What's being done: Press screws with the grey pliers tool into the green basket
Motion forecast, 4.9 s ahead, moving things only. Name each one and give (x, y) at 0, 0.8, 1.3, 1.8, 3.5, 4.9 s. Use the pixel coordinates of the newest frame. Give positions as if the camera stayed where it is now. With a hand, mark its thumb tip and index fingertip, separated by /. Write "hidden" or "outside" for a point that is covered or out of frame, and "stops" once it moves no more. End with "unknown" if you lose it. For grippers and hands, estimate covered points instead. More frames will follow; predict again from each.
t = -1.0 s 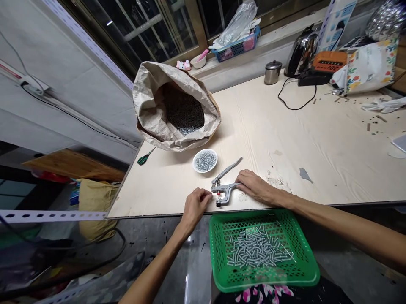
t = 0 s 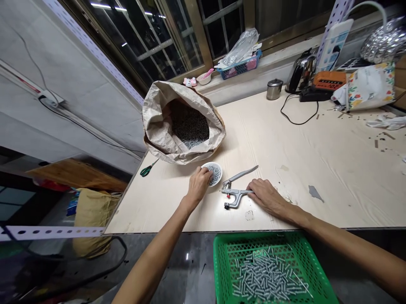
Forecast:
grey metal pliers: (236, 189) (234, 190) (234, 191) (235, 195) (236, 196) (241, 203)
left hand: (211, 175)/(213, 174) (222, 201)/(223, 203) (225, 202)/(227, 204) (232, 207)/(225, 214) (237, 208)/(239, 210) unknown
right hand: (248, 192)/(249, 194) (249, 195)/(247, 199) (249, 194)/(246, 201) (248, 196)/(248, 202) (242, 173)/(241, 178) (254, 212)/(249, 193)

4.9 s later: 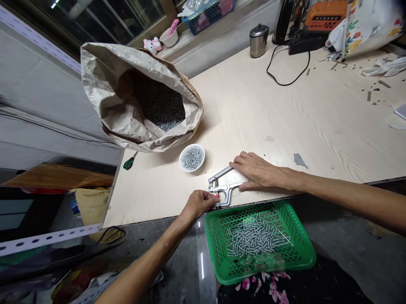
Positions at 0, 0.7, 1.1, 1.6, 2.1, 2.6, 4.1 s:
grey metal pliers: (226, 183) (237, 181) (229, 181) (224, 178) (232, 164) (229, 165) (222, 170)
right hand: (239, 190)/(234, 172) (244, 187)/(242, 179) (242, 188)/(235, 174) (235, 179)/(237, 181) (243, 167)/(244, 170) (240, 168)/(240, 171) (235, 172)/(235, 175)

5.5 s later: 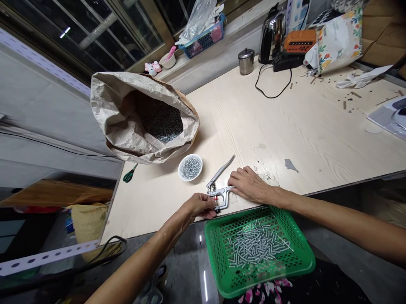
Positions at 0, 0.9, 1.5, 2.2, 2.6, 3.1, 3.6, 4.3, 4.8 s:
grey metal pliers: (221, 186) (223, 190) (226, 190) (237, 188) (235, 189) (222, 189) (222, 184) (228, 174) (225, 175)
small silver screw: (216, 201) (217, 205) (219, 206) hidden hidden (204, 203) (205, 199) hidden hidden
left hand: (223, 203)/(216, 206) (225, 206)/(217, 210) (227, 206)/(218, 210) (240, 196)/(239, 178) (238, 191)/(235, 186) (202, 201)/(204, 206) (203, 196)/(208, 201) (219, 211)/(221, 209) (198, 166)/(196, 173)
right hand: (230, 184)/(231, 183) (229, 185)/(226, 170) (241, 197)/(232, 177) (244, 198)/(240, 183) (237, 192)/(238, 187) (233, 189)/(232, 191) (234, 184)/(232, 185) (241, 174)/(238, 176) (237, 175)/(235, 177)

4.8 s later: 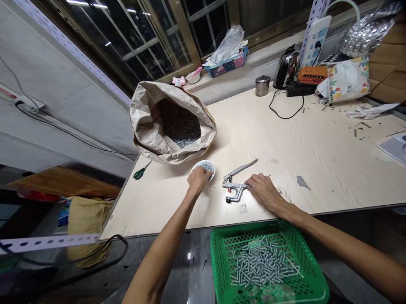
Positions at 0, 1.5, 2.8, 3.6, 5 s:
grey metal pliers: (237, 183) (237, 183) (233, 185) (232, 191) (236, 199)
small silver screw: hidden hidden (226, 198) (227, 205) (229, 214)
left hand: (211, 172)/(208, 179) (206, 173)/(206, 176) (229, 196)/(225, 201) (230, 205)/(224, 210) (235, 213)/(228, 218)
right hand: (249, 185)/(246, 187) (249, 185)/(247, 187) (245, 189)/(243, 190) (245, 191)/(245, 194) (251, 205)/(242, 184)

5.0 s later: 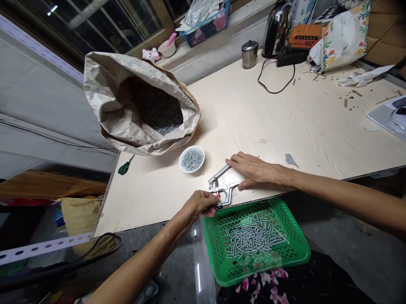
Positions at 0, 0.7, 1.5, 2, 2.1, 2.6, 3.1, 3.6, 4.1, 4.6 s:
grey metal pliers: (225, 184) (235, 180) (224, 183) (216, 180) (217, 181) (217, 180) (216, 178) (214, 179) (214, 180) (216, 183)
small silver screw: hidden hidden hidden hidden hidden hidden hidden (202, 187) (210, 194) (212, 199)
left hand: (224, 198)/(217, 204) (236, 187)/(235, 172) (215, 191)/(210, 202) (212, 193)/(210, 198) (213, 194)/(210, 202) (210, 203)/(210, 208) (188, 160)/(191, 163) (203, 186)/(204, 188) (211, 193)/(211, 195) (217, 199)/(210, 208)
right hand: (240, 189)/(230, 168) (245, 186)/(240, 175) (238, 184)/(233, 180) (230, 179)/(229, 181) (230, 180)/(229, 182) (231, 178)/(229, 181) (230, 177)/(229, 180) (229, 180)/(229, 182) (229, 180)/(227, 183) (230, 182)/(231, 186)

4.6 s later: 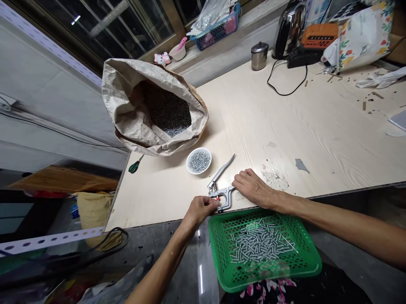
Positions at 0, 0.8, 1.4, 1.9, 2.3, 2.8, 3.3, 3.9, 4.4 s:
grey metal pliers: (222, 186) (227, 187) (234, 185) (244, 183) (243, 183) (229, 185) (225, 187) stops
small silver screw: (218, 202) (220, 203) hidden hidden hidden hidden (208, 198) hidden hidden
left hand: (223, 201)/(216, 211) (226, 202)/(217, 210) (234, 192)/(230, 180) (249, 192)/(241, 181) (248, 183)/(241, 186) (213, 175)/(223, 177) (211, 194)/(209, 203) (207, 207)/(209, 210) (195, 161)/(197, 162)
right hand: (237, 185)/(237, 189) (239, 195)/(233, 165) (243, 190)/(242, 180) (254, 193)/(249, 178) (249, 182)/(252, 183) (244, 190)/(239, 179) (241, 189)/(238, 186) (239, 186)/(238, 189) (239, 187)/(238, 189)

